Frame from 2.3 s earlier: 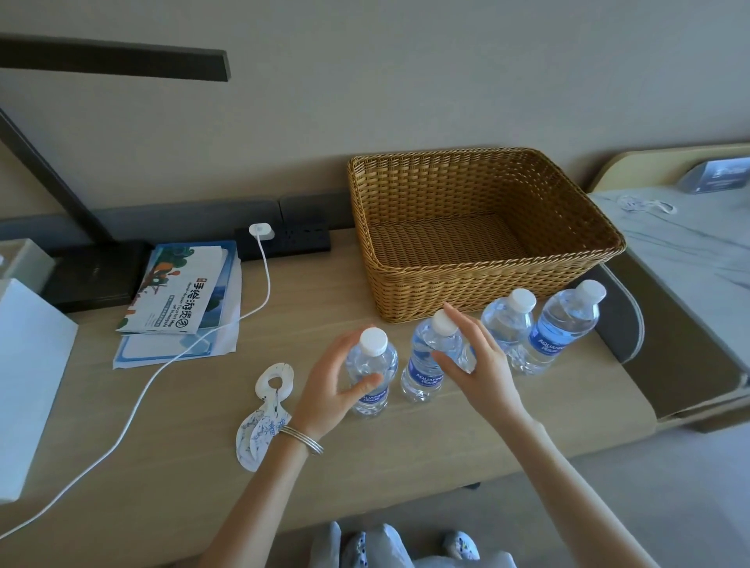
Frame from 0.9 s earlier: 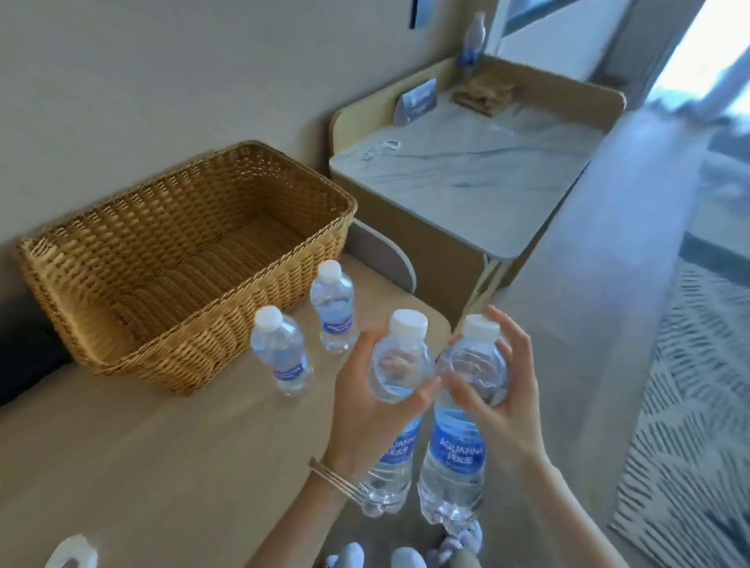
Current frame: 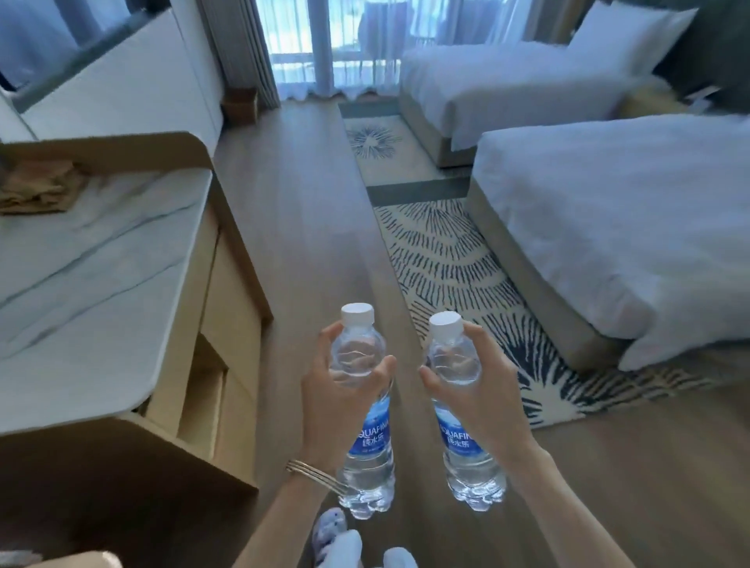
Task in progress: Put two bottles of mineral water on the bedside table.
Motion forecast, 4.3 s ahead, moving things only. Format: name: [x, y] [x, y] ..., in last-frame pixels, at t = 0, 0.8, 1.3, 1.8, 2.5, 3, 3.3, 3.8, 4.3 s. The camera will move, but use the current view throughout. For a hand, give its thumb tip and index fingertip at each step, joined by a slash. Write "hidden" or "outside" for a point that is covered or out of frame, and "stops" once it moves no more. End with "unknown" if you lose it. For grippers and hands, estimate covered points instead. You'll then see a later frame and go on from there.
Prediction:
clear water bottle with blue label: [363, 416] [362, 218] [393, 168] [421, 132] [416, 83] [433, 71] [447, 54] [454, 47] [459, 35]
clear water bottle with blue label: [462, 415] [427, 226] [447, 178] [463, 130] [448, 82] [460, 69] [472, 51] [473, 43] [474, 26]
left hand: [396, 359]/[352, 325] [385, 195]/[368, 173] [415, 152]/[400, 137] [437, 119]/[423, 108] [430, 67]/[421, 63] [445, 61]/[438, 55] [458, 44]/[451, 37] [466, 39]/[462, 34] [472, 27]/[470, 24]
right hand: [416, 369]/[439, 332] [412, 199]/[429, 180] [432, 152]/[450, 140] [447, 110]/[461, 101] [443, 67]/[454, 59] [455, 55]/[465, 51] [467, 39]/[477, 33] [470, 34]/[480, 29] [477, 15]/[486, 17]

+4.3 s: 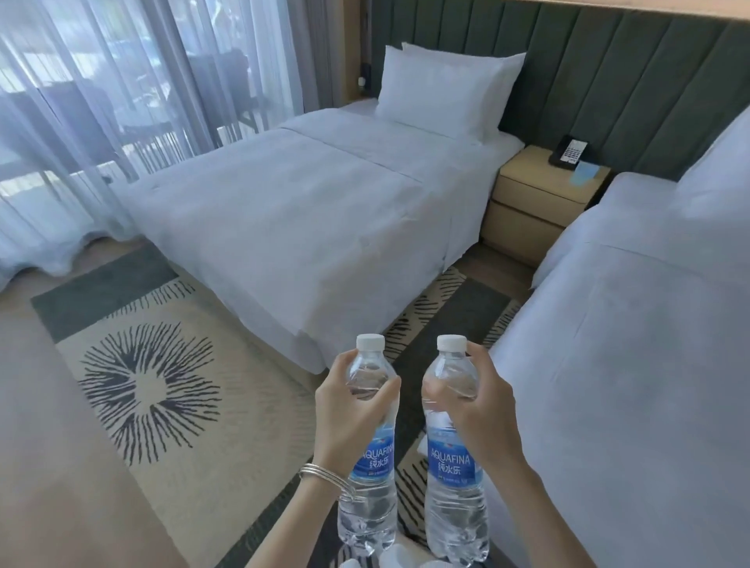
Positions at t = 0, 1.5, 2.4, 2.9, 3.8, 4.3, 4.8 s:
clear water bottle with blue label: [369, 447] [455, 152] [522, 116] [535, 101] [539, 125] [527, 147] [526, 147]
clear water bottle with blue label: [454, 451] [484, 143] [552, 109] [555, 98] [554, 122] [544, 146] [544, 147]
left hand: [396, 381]/[373, 356] [478, 116]/[473, 114] [542, 92]/[539, 83] [553, 80]/[548, 78] [551, 115]/[548, 109] [539, 138]/[535, 132] [546, 111]/[547, 112]
right hand: [430, 382]/[449, 344] [484, 111]/[498, 107] [549, 88]/[559, 83] [552, 84]/[564, 78] [550, 115]/[558, 109] [538, 139]/[546, 135] [557, 112]/[568, 114]

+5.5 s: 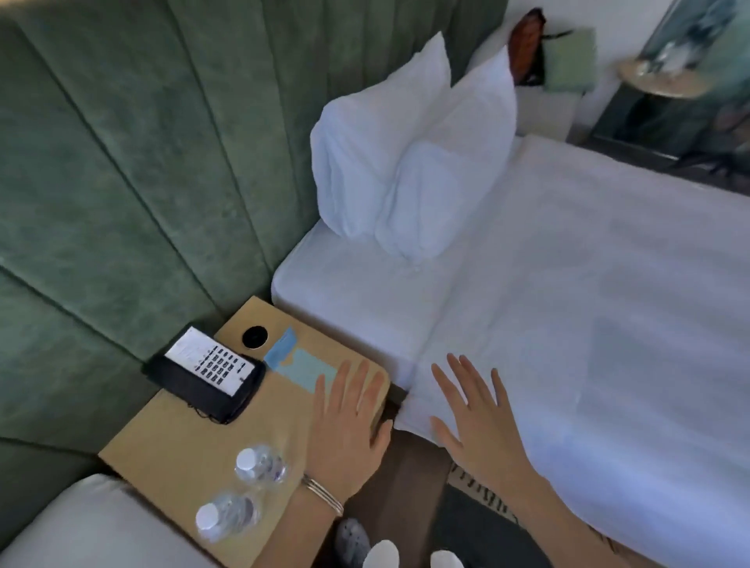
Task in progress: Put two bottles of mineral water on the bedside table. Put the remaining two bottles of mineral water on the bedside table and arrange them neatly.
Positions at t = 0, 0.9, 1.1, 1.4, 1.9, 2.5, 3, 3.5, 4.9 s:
left hand: [386, 421]/[376, 380] outside outside outside outside outside outside outside outside
right hand: [432, 410]/[437, 370] outside outside outside outside outside unknown

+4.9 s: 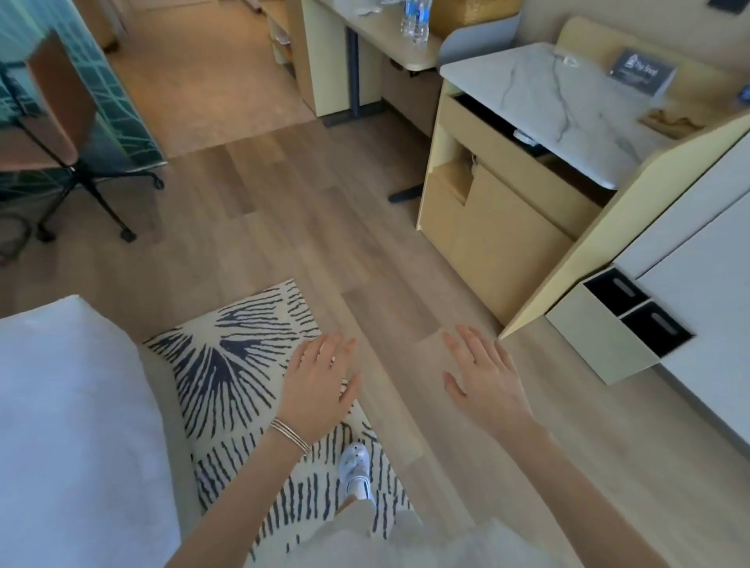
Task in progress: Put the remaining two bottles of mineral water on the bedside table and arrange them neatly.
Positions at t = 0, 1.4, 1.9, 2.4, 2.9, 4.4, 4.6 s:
clear water bottle with blue label: [409, 15] [409, 15] [409, 15] [409, 15] [409, 15] [418, 25] [414, 37]
clear water bottle with blue label: [423, 20] [423, 20] [423, 20] [423, 20] [423, 20] [417, 35] [407, 35]
left hand: [358, 371]/[349, 346] [337, 90]/[333, 88] [343, 35]/[343, 35] [359, 21]/[360, 22] outside outside [404, 11]/[422, 1]
right hand: [449, 384]/[446, 335] [383, 85]/[385, 67] [375, 35]/[382, 21] [393, 22]/[400, 11] outside [411, 9]/[427, 2] [403, 7]/[418, 1]

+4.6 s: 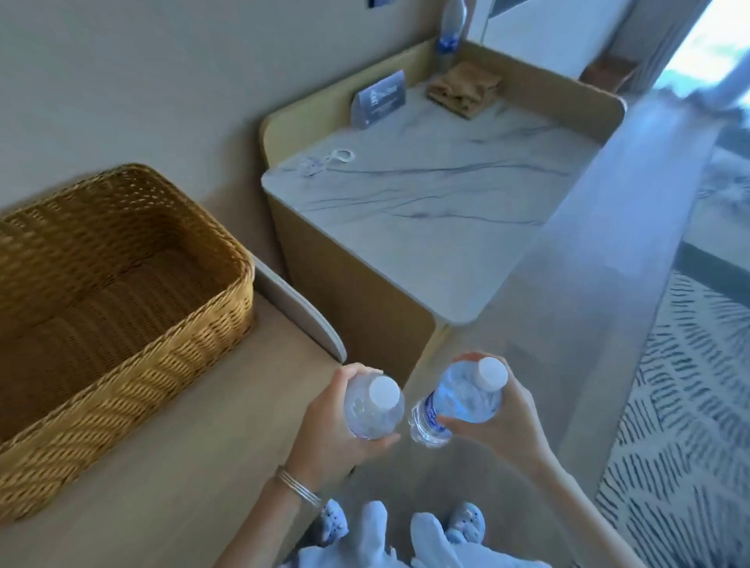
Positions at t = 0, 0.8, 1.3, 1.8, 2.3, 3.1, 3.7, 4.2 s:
clear water bottle with blue label: [373, 408] outside outside outside outside outside outside outside
clear water bottle with blue label: [458, 402] outside outside outside outside outside outside outside
left hand: [402, 434]/[376, 373] outside outside outside outside outside outside outside
right hand: [433, 428]/[449, 366] outside outside outside outside outside outside outside

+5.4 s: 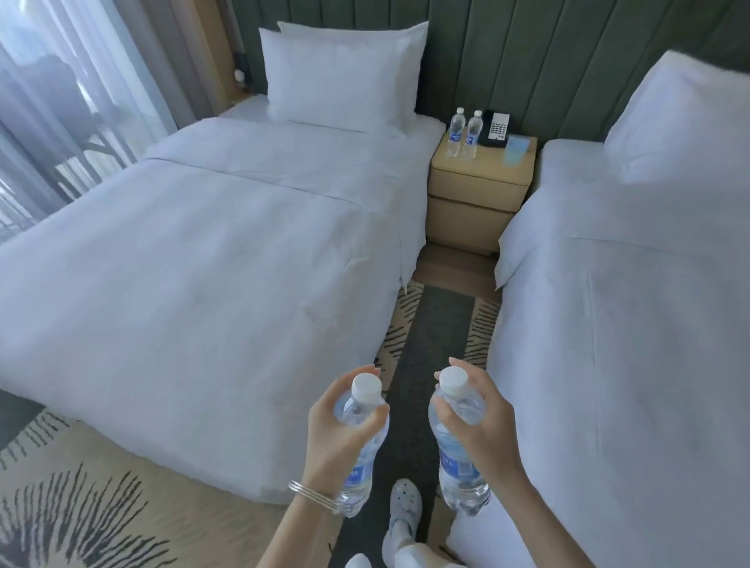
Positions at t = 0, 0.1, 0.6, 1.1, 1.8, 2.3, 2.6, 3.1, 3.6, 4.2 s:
clear water bottle with blue label: [357, 445] [369, 396] [405, 288] [427, 183] [463, 125] [476, 114] [479, 103] [490, 113] [492, 136] [491, 140]
clear water bottle with blue label: [461, 443] [464, 394] [485, 296] [481, 200] [509, 129] [516, 118] [516, 99] [512, 121] [510, 143] [510, 145]
left hand: [393, 403]/[381, 371] [405, 353]/[393, 326] [434, 241]/[424, 228] [451, 150]/[447, 136] [483, 95]/[481, 84] [493, 87]/[490, 80] [495, 79]/[493, 73] [502, 92]/[498, 94] [503, 122]/[501, 117] [503, 124]/[498, 123]
right hand: [431, 401]/[447, 365] [439, 351]/[455, 321] [471, 249]/[483, 236] [470, 155]/[484, 149] [504, 94]/[512, 89] [514, 84]/[520, 85] [514, 67]/[519, 68] [512, 93]/[517, 97] [510, 123]/[514, 122] [508, 123]/[512, 127]

